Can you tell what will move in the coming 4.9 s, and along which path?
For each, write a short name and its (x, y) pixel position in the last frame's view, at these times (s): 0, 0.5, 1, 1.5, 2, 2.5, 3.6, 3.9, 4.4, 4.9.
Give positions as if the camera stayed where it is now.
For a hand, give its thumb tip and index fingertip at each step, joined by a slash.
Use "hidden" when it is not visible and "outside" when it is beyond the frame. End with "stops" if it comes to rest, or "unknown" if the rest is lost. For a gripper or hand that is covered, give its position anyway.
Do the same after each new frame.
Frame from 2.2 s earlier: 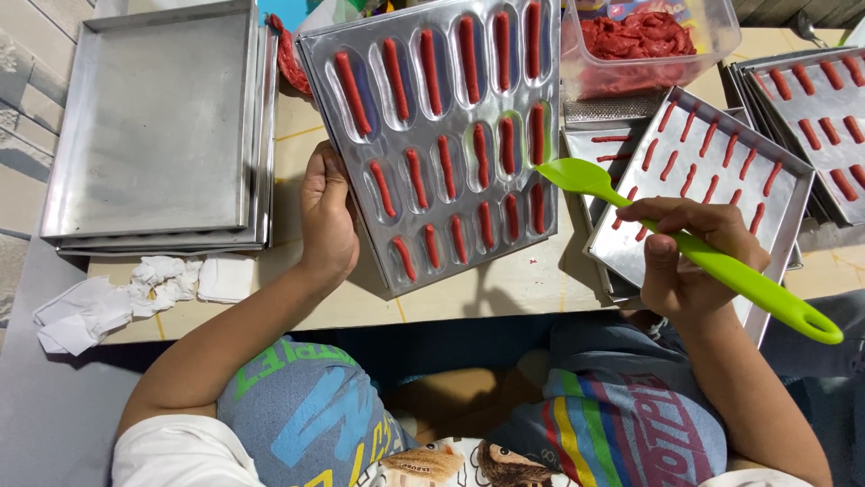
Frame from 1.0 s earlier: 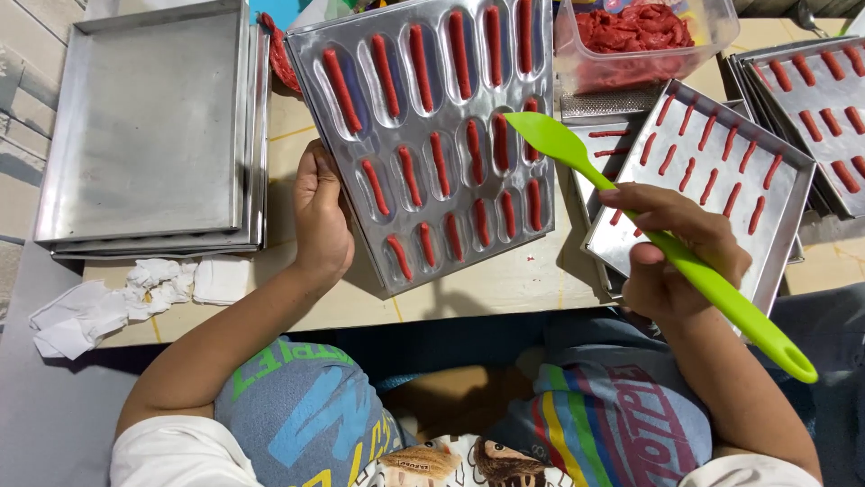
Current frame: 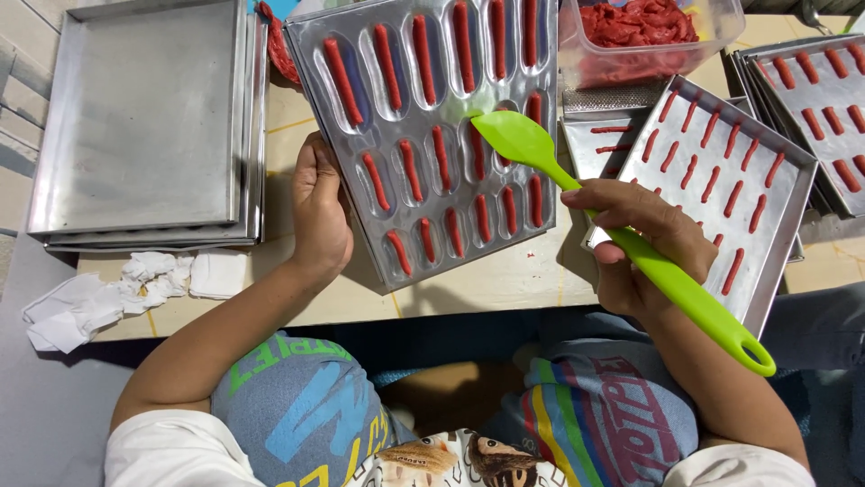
lime green silicone spatula: (620, 234) (612, 237) (577, 256) (595, 272) (580, 294) (595, 292) (626, 246) (628, 243) (616, 233) (631, 244)
right hand: (607, 252)/(607, 221) (596, 257)/(599, 227) (553, 275)/(568, 249) (569, 297)/(595, 272) (544, 290)/(566, 277) (559, 289)/(580, 276) (599, 233)/(611, 224) (603, 230)/(614, 221) (595, 230)/(604, 222) (606, 231)/(611, 223)

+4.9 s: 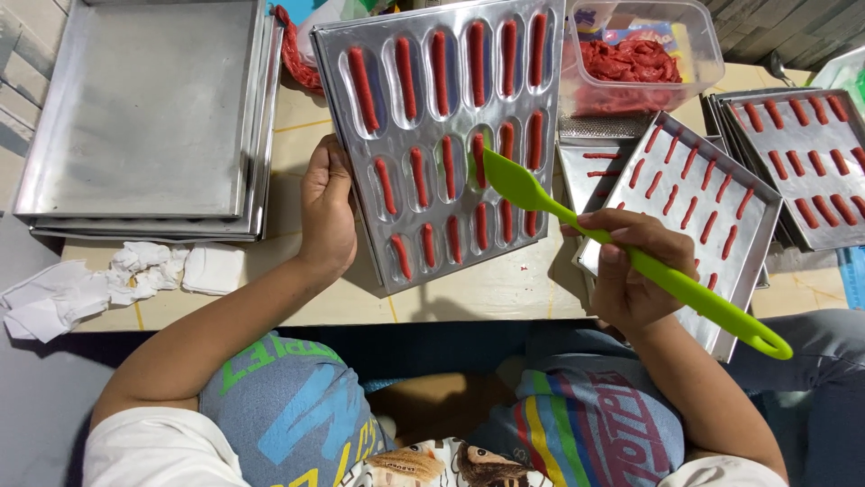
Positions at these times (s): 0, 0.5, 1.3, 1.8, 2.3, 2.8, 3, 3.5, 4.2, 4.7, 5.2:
lime green silicone spatula: (631, 256) (627, 261) (608, 277) (605, 273) (603, 258) (618, 274) (612, 273) (621, 260) (634, 274) (630, 266) (616, 286)
left hand: (334, 149)/(353, 145) (333, 150)/(351, 144) (334, 150)/(352, 149) (334, 150)/(351, 153) (334, 148)/(351, 146) (334, 149)/(350, 151) (333, 151)/(349, 154) (335, 149)/(351, 149) (345, 157)/(349, 173) (345, 157)/(347, 171) (344, 153)/(357, 155)
right hand: (608, 243)/(613, 236) (605, 247)/(607, 241) (585, 265)/(584, 263) (580, 268)/(581, 266) (583, 249)/(585, 247) (599, 259)/(600, 261) (590, 259)/(590, 259) (608, 252)/(605, 250) (621, 276)/(619, 261) (614, 266)/(622, 251) (597, 295)/(606, 277)

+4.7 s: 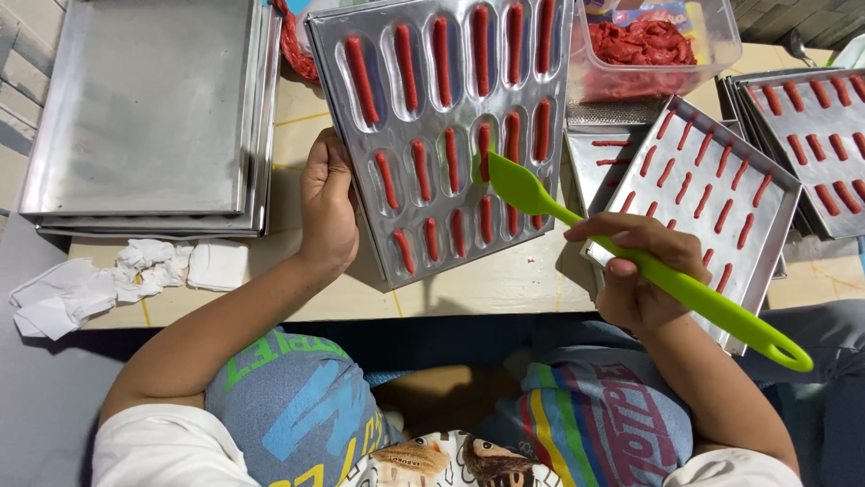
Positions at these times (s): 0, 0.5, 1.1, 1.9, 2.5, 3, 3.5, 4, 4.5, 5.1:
lime green silicone spatula: (639, 260) (624, 280) (640, 290) (612, 286) (649, 283) (618, 277) (624, 269) (633, 258) (601, 259) (574, 260)
left hand: (345, 150)/(347, 165) (344, 147)/(357, 148) (344, 150)/(352, 160) (344, 150)/(354, 157) (344, 149)/(356, 152) (337, 145)/(357, 147) (340, 146)/(355, 149) stops
right hand: (622, 260)/(630, 245) (604, 290)/(614, 271) (625, 316)/(628, 286) (584, 292)/(597, 282) (618, 289)/(634, 267) (592, 281)/(605, 265) (595, 271)/(610, 252) (607, 256)/(625, 242) (596, 265)/(590, 265) (556, 259)/(559, 256)

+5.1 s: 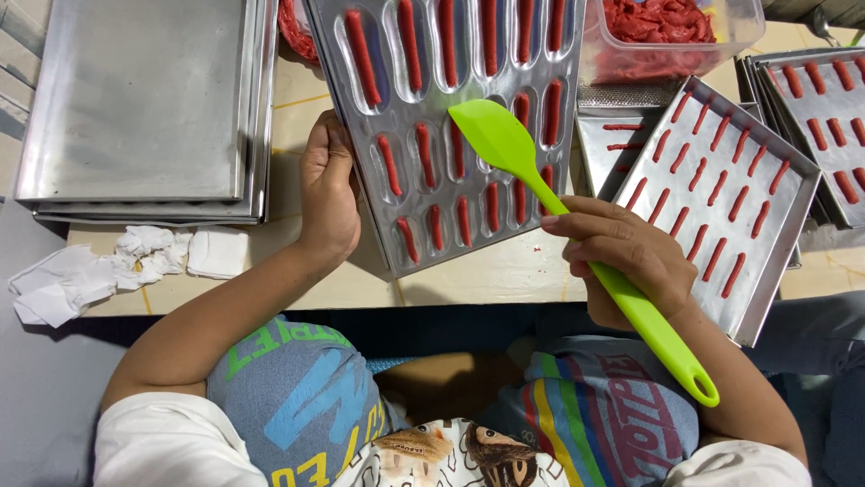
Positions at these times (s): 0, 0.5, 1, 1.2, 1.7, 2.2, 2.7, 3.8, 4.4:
lime green silicone spatula: (585, 249) (595, 250) (582, 251) (591, 254) (597, 298) (581, 295) (576, 293) (606, 284) (581, 272)
left hand: (346, 132)/(357, 138) (345, 131)/(358, 133) (345, 132)/(357, 130) (347, 133)/(358, 135) (346, 131)/(359, 134) (334, 130)/(351, 123) (334, 129)/(351, 122) (335, 129)/(354, 119) (335, 133)/(351, 130)
right hand: (567, 247)/(570, 244) (572, 243)/(582, 250) (562, 262)/(566, 249) (568, 245)/(575, 252) (570, 302)/(577, 290) (549, 311)/(557, 286) (548, 310)/(549, 285) (562, 293)/(585, 279) (550, 294)/(570, 279)

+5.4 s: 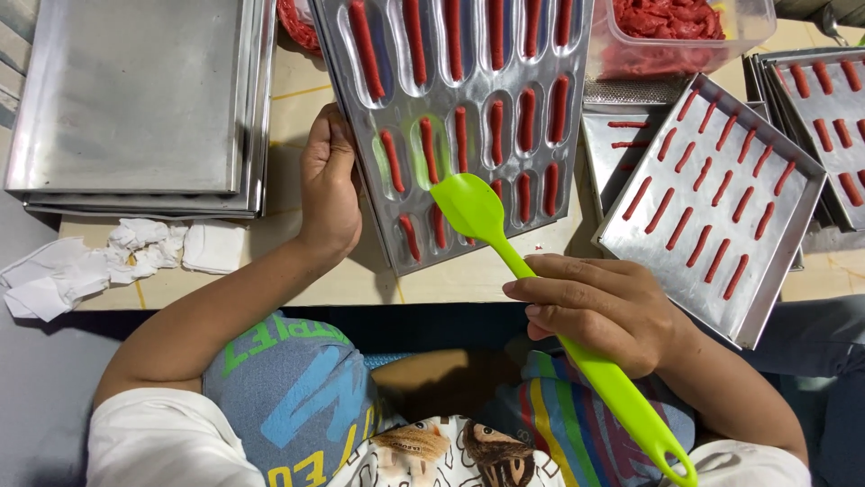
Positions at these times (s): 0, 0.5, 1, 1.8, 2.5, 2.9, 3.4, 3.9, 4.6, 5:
lime green silicone spatula: (557, 322) (559, 327) (550, 329) (533, 332) (585, 309) (567, 289) (582, 292) (568, 297) (542, 289) (572, 314)
left hand: (346, 126)/(361, 124) (346, 126)/(363, 120) (341, 120)/(364, 125) (339, 125)/(358, 103) (339, 123)/(360, 105) (345, 124)/(362, 104) (340, 122)/(365, 119) (342, 124)/(363, 107) (346, 129)/(367, 121) (345, 126)/(365, 116)
right hand: (524, 325)/(536, 314) (527, 334)/(539, 315) (517, 339)/(532, 322) (498, 343)/(502, 329) (547, 303)/(559, 309) (537, 283)/(533, 289) (550, 281)/(550, 287) (538, 300)/(544, 299) (517, 310)/(529, 298) (538, 313)/(551, 305)

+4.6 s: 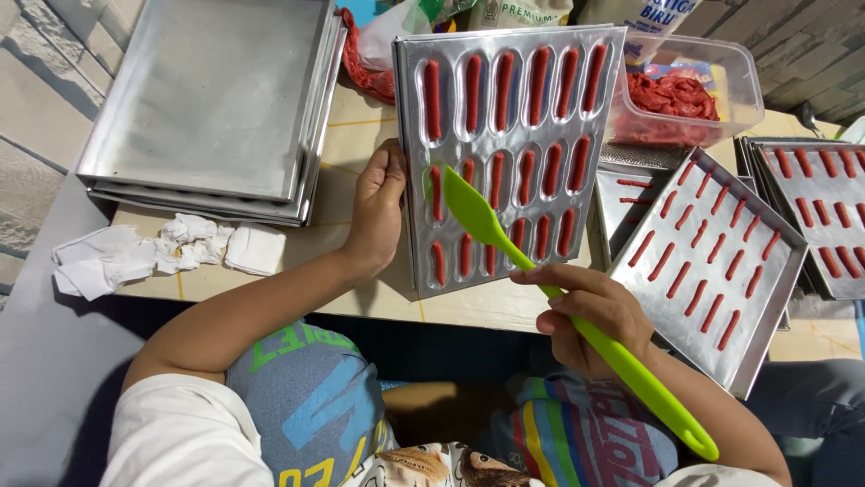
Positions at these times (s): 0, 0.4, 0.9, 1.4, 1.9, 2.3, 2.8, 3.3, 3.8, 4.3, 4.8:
lime green silicone spatula: (568, 307) (593, 330) (540, 356) (533, 348) (535, 350) (551, 351) (536, 362) (554, 370) (531, 400) (528, 387) (520, 387)
left hand: (395, 156)/(414, 151) (396, 153)/(415, 147) (400, 155)/(416, 169) (400, 155)/(418, 164) (399, 154)/(419, 161) (399, 153)/(418, 158) (400, 153)/(419, 155) (398, 154)/(417, 156) (392, 149)/(414, 151) stops
right hand: (543, 324)/(556, 313) (561, 329)/(576, 321) (516, 371)/(528, 359) (509, 365)/(524, 357) (508, 365)/(526, 353) (520, 371)/(534, 348) (505, 371)/(525, 356) (531, 391)/(543, 369) (507, 426)/(525, 405) (500, 402)/(518, 389) (492, 405)/(508, 390)

